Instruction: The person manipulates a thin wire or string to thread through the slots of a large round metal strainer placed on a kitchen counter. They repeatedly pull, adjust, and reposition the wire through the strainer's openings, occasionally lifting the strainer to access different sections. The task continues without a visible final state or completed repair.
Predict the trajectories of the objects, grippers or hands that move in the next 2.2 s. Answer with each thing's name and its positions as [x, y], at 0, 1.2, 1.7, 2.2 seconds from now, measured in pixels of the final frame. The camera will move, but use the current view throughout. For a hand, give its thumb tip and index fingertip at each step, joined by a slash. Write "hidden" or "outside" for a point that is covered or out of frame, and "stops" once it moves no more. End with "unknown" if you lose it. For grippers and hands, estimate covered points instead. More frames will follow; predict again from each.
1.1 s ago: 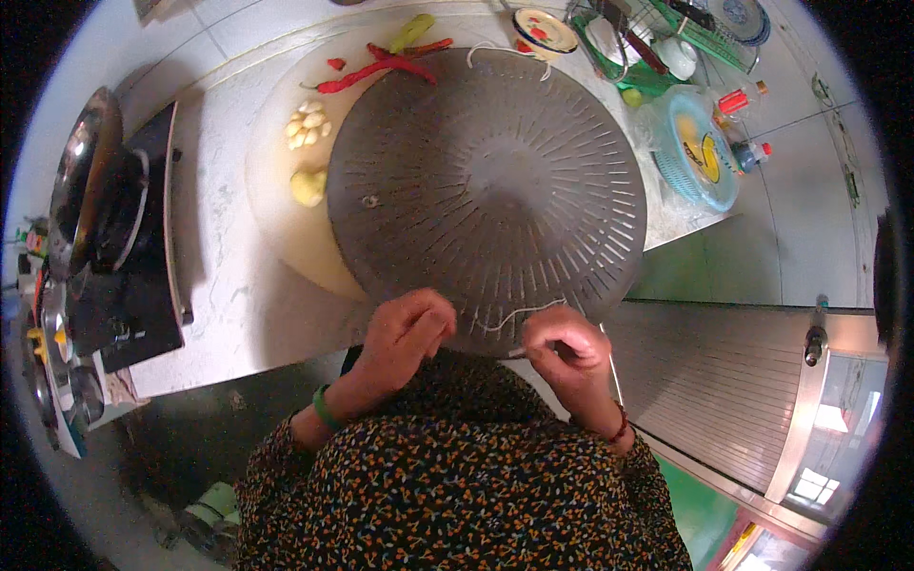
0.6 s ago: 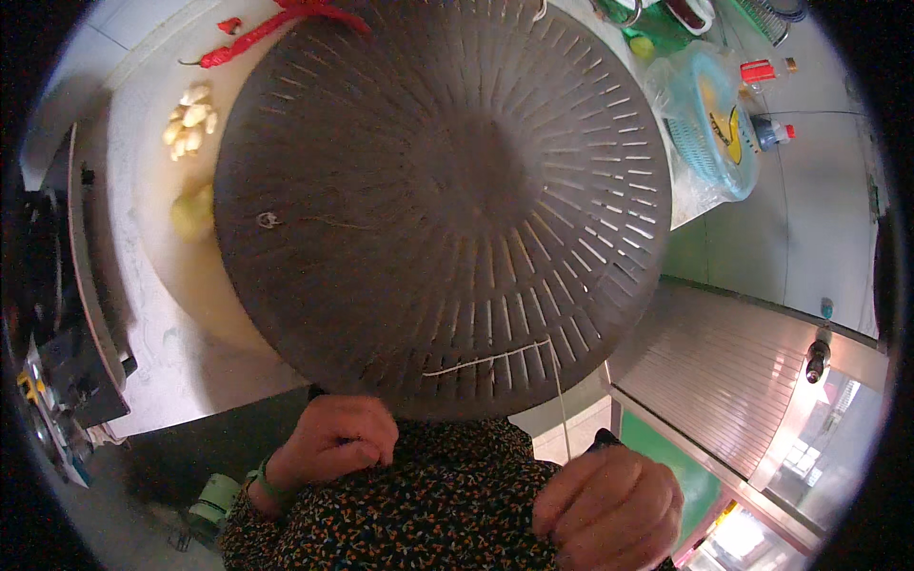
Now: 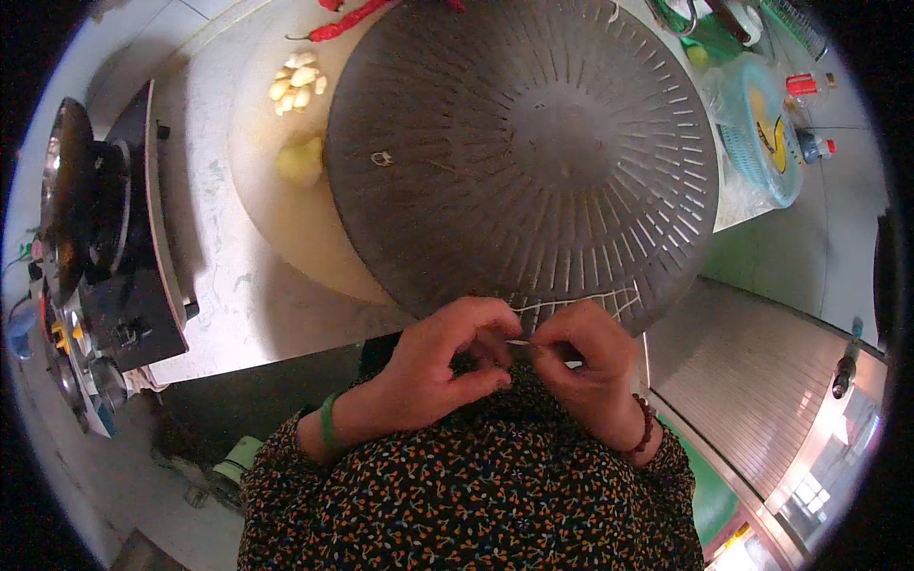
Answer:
left hand: [501, 375]/[511, 325] [456, 364]/[454, 368] [496, 355]/[504, 317] [504, 337]/[513, 300]
right hand: [537, 347]/[544, 340] [534, 339]/[538, 331] [529, 334]/[532, 324] [525, 337]/[525, 324]

